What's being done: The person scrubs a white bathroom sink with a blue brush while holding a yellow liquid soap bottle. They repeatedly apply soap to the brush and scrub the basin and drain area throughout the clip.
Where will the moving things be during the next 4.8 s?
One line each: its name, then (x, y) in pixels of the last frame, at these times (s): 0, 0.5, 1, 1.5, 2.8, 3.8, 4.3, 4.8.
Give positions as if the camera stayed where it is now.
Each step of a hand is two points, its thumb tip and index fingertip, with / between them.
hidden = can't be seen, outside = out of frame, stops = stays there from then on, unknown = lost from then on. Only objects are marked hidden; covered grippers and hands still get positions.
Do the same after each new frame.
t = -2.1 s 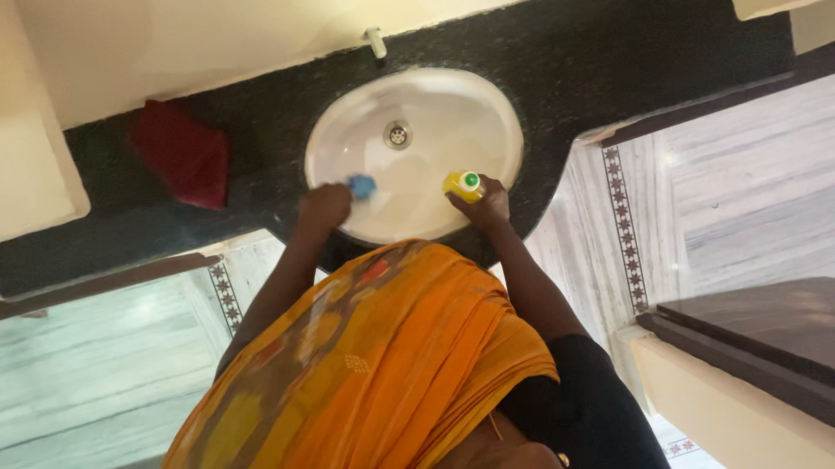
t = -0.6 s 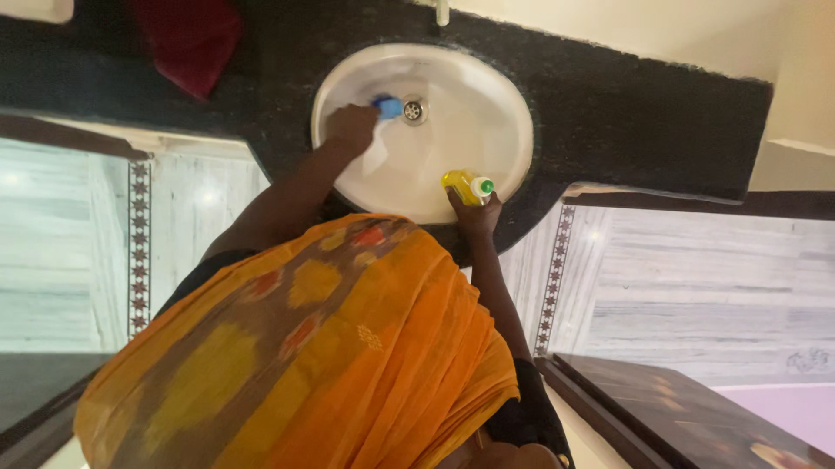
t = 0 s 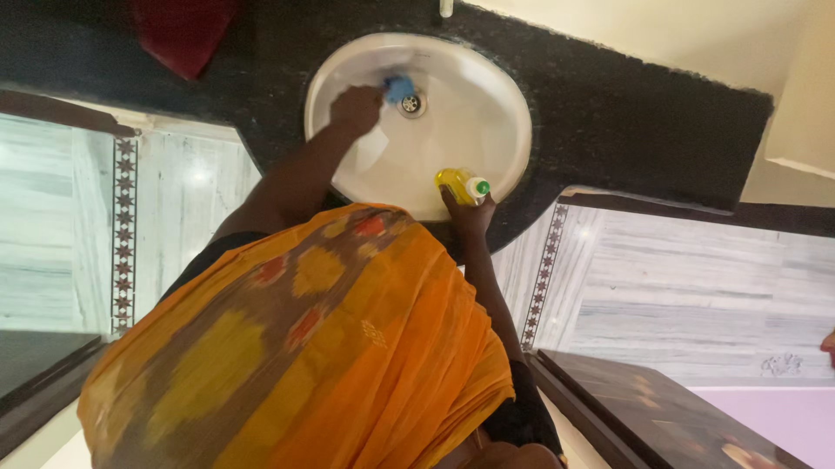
blue scrub brush: (397, 90) (404, 87) (429, 161) (411, 188) (349, 113) (376, 84) (452, 163) (384, 82)
left hand: (377, 101)/(382, 100) (385, 100)/(387, 96) (411, 153)/(416, 150) (385, 179)/(390, 175) (333, 117)/(330, 118) (365, 94)/(361, 92) (432, 174)/(442, 162) (363, 100)/(362, 97)

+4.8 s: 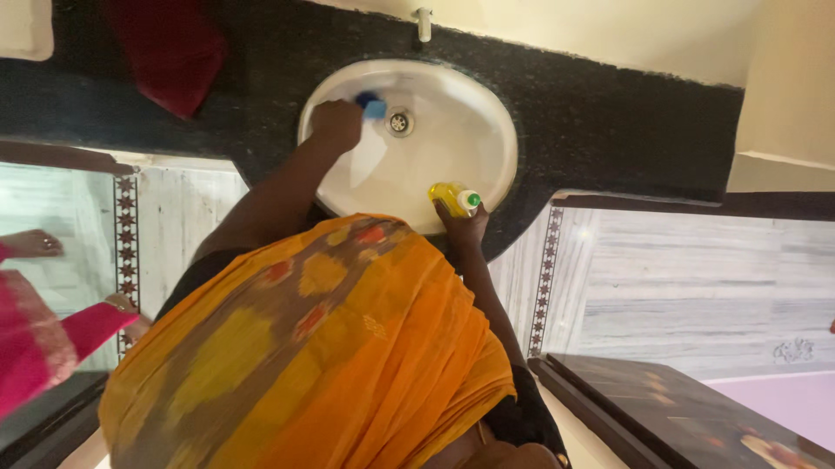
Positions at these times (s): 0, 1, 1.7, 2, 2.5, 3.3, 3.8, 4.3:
blue scrub brush: (372, 107) (384, 173) (401, 202) (354, 132) (404, 150) (393, 112) (439, 136) (456, 164)
left hand: (354, 126)/(352, 122) (369, 178)/(373, 169) (375, 195)/(378, 192) (331, 138)/(336, 130) (377, 157)/(390, 148) (374, 120)/(377, 114) (418, 138)/(422, 134) (429, 164)/(435, 158)

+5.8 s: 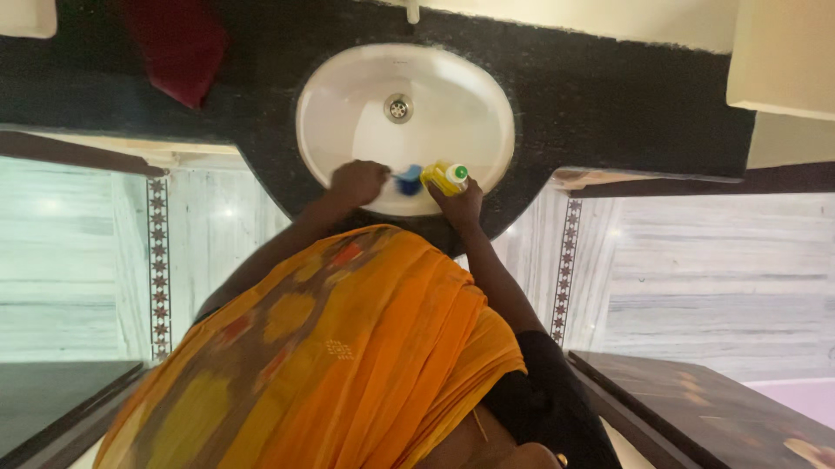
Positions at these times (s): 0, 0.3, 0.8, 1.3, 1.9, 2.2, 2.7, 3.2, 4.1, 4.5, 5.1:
blue scrub brush: (408, 179) (357, 156) (398, 189) (416, 172) (418, 57) (315, 107) (446, 167) (376, 92) (391, 140) (433, 117) (432, 200)
yellow liquid soap bottle: (445, 179) (450, 177) (450, 178) (467, 183) (486, 199) (484, 199) (474, 178) (471, 182) (471, 132) (473, 130) (480, 120)
left hand: (389, 176)/(388, 175) (341, 162)/(337, 166) (370, 194)/(373, 187) (395, 180)/(396, 168) (390, 91)/(400, 69) (303, 141)/(304, 124) (430, 185)/(437, 177) (357, 110)/(364, 105) (375, 155)/(376, 151) (419, 134)/(423, 128) (393, 203)/(408, 196)
right hand: (429, 186)/(454, 173) (432, 185)/(448, 175) (433, 186)/(443, 175) (451, 191)/(467, 171) (467, 203)/(485, 191) (464, 203)/(482, 191) (457, 185)/(473, 173) (454, 186)/(479, 174) (454, 143)/(469, 131) (456, 141)/(472, 130) (462, 131)/(480, 122)

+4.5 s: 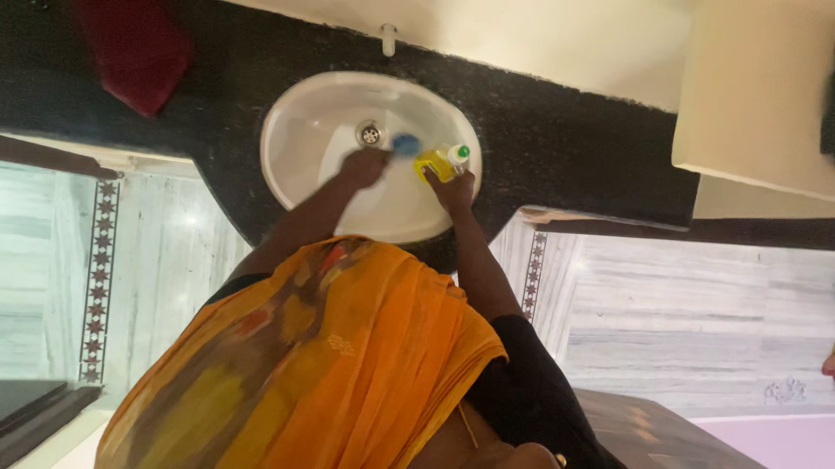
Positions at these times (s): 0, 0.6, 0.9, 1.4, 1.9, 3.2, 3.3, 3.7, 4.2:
blue scrub brush: (403, 146) (395, 229) (460, 180) (349, 123) (425, 183) (395, 145) (398, 150) (418, 176) (410, 184)
yellow liquid soap bottle: (441, 163) (448, 153) (476, 123) (443, 153) (443, 161) (368, 164) (374, 171) (305, 141) (289, 116)
left hand: (387, 161)/(392, 155) (354, 229)/(370, 223) (426, 190)/(443, 179) (327, 137)/(326, 131) (404, 193)/(411, 185) (379, 192)/(374, 174) (385, 199)/(382, 183) (322, 162)/(306, 131) (308, 135)/(290, 108)
right hand: (423, 171)/(440, 162) (430, 162)/(448, 155) (457, 129)/(471, 120) (426, 164)/(441, 150) (428, 168)/(445, 155) (419, 171)/(381, 170) (423, 169)/(377, 171) (416, 198)/(419, 185) (428, 208)/(429, 189)

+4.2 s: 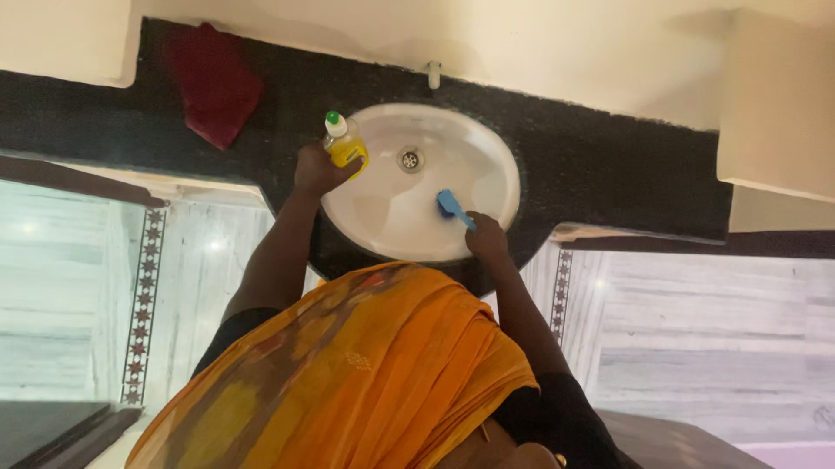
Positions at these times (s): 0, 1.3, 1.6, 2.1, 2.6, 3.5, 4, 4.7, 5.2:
blue scrub brush: (450, 205) (506, 227) (445, 255) (369, 207) (411, 151) (461, 200) (403, 216) (379, 208) (441, 160)
right hand: (468, 227)/(468, 209) (537, 239)/(528, 228) (476, 262)/(468, 250) (389, 213)/(385, 207) (428, 163)/(427, 167) (483, 218)/(470, 202) (429, 230)/(419, 221) (399, 235)/(394, 219) (447, 181)/(448, 175)

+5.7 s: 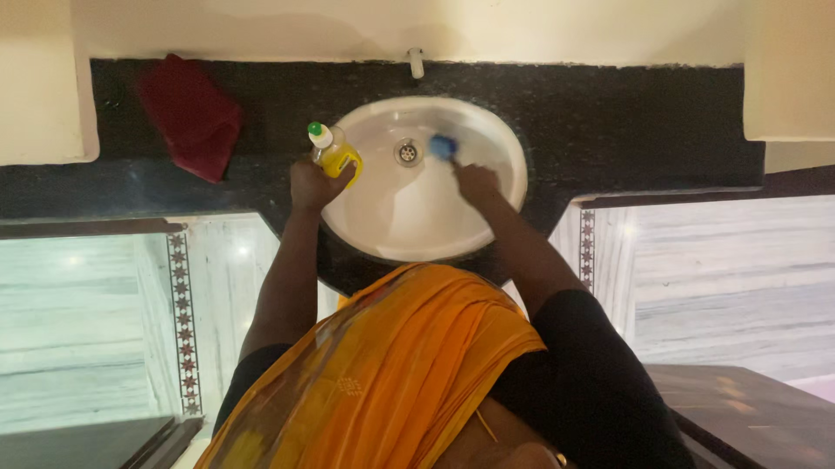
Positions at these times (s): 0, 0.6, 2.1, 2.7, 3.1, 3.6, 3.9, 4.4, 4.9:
blue scrub brush: (444, 149) (375, 170) (402, 186) (371, 204) (453, 146) (400, 161) (410, 134) (380, 188) (427, 181)
right hand: (456, 174)/(450, 157) (397, 193)/(388, 176) (433, 205)/(429, 200) (416, 219)/(409, 217) (478, 166)/(477, 164) (429, 175)/(425, 174) (439, 150)/(432, 146) (421, 191)/(411, 187) (454, 191)/(449, 189)

